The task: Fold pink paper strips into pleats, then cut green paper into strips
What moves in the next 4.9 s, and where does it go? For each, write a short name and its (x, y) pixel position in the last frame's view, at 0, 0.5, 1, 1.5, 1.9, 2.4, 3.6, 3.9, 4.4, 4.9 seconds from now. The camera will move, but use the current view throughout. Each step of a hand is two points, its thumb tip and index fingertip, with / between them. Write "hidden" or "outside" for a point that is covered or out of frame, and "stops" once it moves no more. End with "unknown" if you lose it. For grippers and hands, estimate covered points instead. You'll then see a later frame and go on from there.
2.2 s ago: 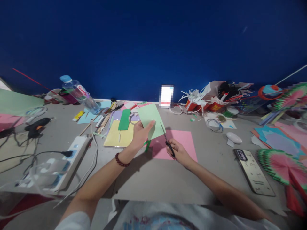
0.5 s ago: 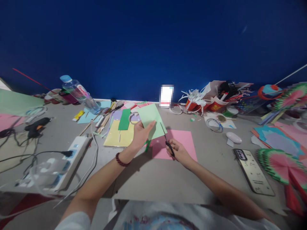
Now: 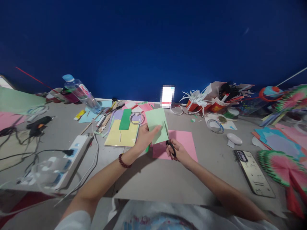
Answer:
light green paper sheet: (157, 125) (158, 127) (158, 126) (158, 126) (158, 126) (158, 126) (162, 130) (163, 132) stops
left hand: (161, 125)/(159, 127) (164, 128)/(161, 129) (164, 128)/(161, 128) (163, 128)/(160, 129) (163, 127)/(160, 129) (162, 127)/(160, 129) (167, 132)/(165, 132) (169, 135)/(166, 134) stops

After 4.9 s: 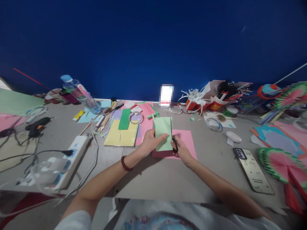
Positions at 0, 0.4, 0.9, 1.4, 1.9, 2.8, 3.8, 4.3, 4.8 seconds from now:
light green paper sheet: (163, 132) (163, 132) (163, 133) (163, 132) (162, 132) (153, 121) (154, 117) stops
left hand: (169, 134)/(166, 135) (169, 134)/(166, 135) (168, 135)/(166, 135) (168, 134)/(165, 135) (169, 135)/(166, 135) (157, 124)/(155, 124) (159, 125)/(156, 117) (160, 127)/(158, 119) (160, 126)/(158, 119)

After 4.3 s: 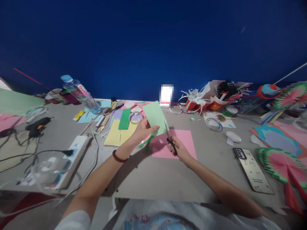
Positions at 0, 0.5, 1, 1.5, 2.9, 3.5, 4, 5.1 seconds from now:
light green paper sheet: (155, 118) (155, 117) (155, 118) (155, 117) (155, 117) (155, 117) (154, 118) (157, 125)
left hand: (160, 126)/(158, 119) (160, 126)/(158, 119) (160, 127)/(157, 118) (159, 127)/(157, 118) (159, 125)/(157, 118) (158, 125)/(157, 118) (158, 124)/(157, 119) (164, 129)/(162, 128)

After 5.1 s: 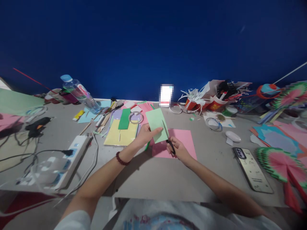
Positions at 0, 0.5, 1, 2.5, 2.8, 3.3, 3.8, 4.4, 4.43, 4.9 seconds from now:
light green paper sheet: (157, 125) (157, 125) (157, 125) (159, 128) (159, 128) (160, 129) stops
left hand: (164, 128)/(161, 128) (163, 128)/(162, 128) (163, 128)/(161, 129) (166, 132)/(163, 135) (166, 132)/(162, 136) (166, 133)/(164, 136) (167, 134)/(165, 136) (168, 135)/(165, 137) stops

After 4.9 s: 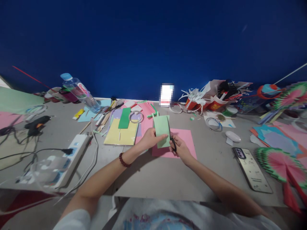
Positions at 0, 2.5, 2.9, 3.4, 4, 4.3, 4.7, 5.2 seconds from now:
light green paper sheet: (162, 130) hidden (124, 127) (124, 130) (122, 127) stops
black-handled scissors: (171, 138) (182, 126) (183, 127) (182, 127) (185, 125) stops
dark green paper rectangle: (125, 118) (125, 118) (129, 111) (125, 117) (123, 115) (121, 118) (118, 122) (118, 122)
right hand: (168, 140)/(171, 142) (183, 129)/(184, 130) (183, 129)/(185, 131) (182, 130)/(184, 131) (187, 128)/(188, 127) (188, 126)/(189, 126) stops

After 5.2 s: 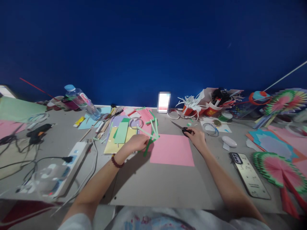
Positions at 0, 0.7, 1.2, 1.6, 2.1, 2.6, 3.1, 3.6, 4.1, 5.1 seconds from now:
dark green paper strip: (149, 142) (148, 142) (147, 142) (147, 142) (147, 142) (150, 139) (151, 137) (154, 126) (155, 122) (132, 114)
light green paper strip: (145, 132) (145, 132) (145, 132) (145, 132) (145, 132) (149, 134) (154, 136) (156, 130) (156, 128) (149, 132)
left hand: (142, 146)/(145, 147) (143, 145)/(146, 145) (142, 145)/(145, 146) (144, 146)/(145, 146) (145, 147)/(145, 146) (148, 144)/(146, 143) (149, 139)/(147, 142) (156, 122)/(152, 123) (158, 117)/(154, 121) (130, 103)/(126, 106)
right hand: (185, 131)/(185, 130) (158, 147)/(155, 146) (151, 142)/(153, 143) (152, 142)/(153, 143) (151, 141)/(153, 142) (153, 139)/(154, 140) (152, 140)/(152, 139) (159, 130)/(158, 133) (159, 127)/(161, 132) (166, 120)/(164, 119)

